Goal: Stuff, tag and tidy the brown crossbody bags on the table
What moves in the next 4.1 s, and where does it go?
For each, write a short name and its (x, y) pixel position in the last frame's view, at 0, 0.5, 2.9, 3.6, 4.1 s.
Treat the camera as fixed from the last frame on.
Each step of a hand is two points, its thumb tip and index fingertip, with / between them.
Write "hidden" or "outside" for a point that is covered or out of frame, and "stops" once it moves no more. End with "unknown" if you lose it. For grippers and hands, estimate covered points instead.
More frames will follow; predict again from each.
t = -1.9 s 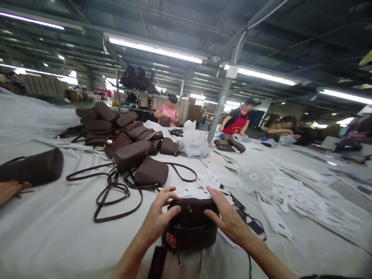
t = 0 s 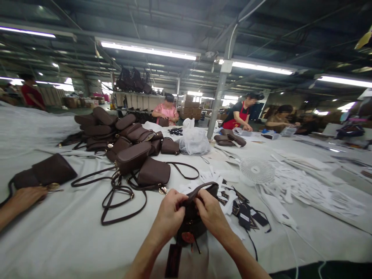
brown crossbody bag: (194, 213) (189, 212) (220, 143) stops
brown crossbody bag: (153, 173) (153, 173) (153, 173) (148, 173) (157, 197)
left hand: (184, 208)/(192, 203) (183, 208)/(181, 209) (137, 210)/(138, 207) (135, 210)/(138, 210) (154, 211)/(147, 194)

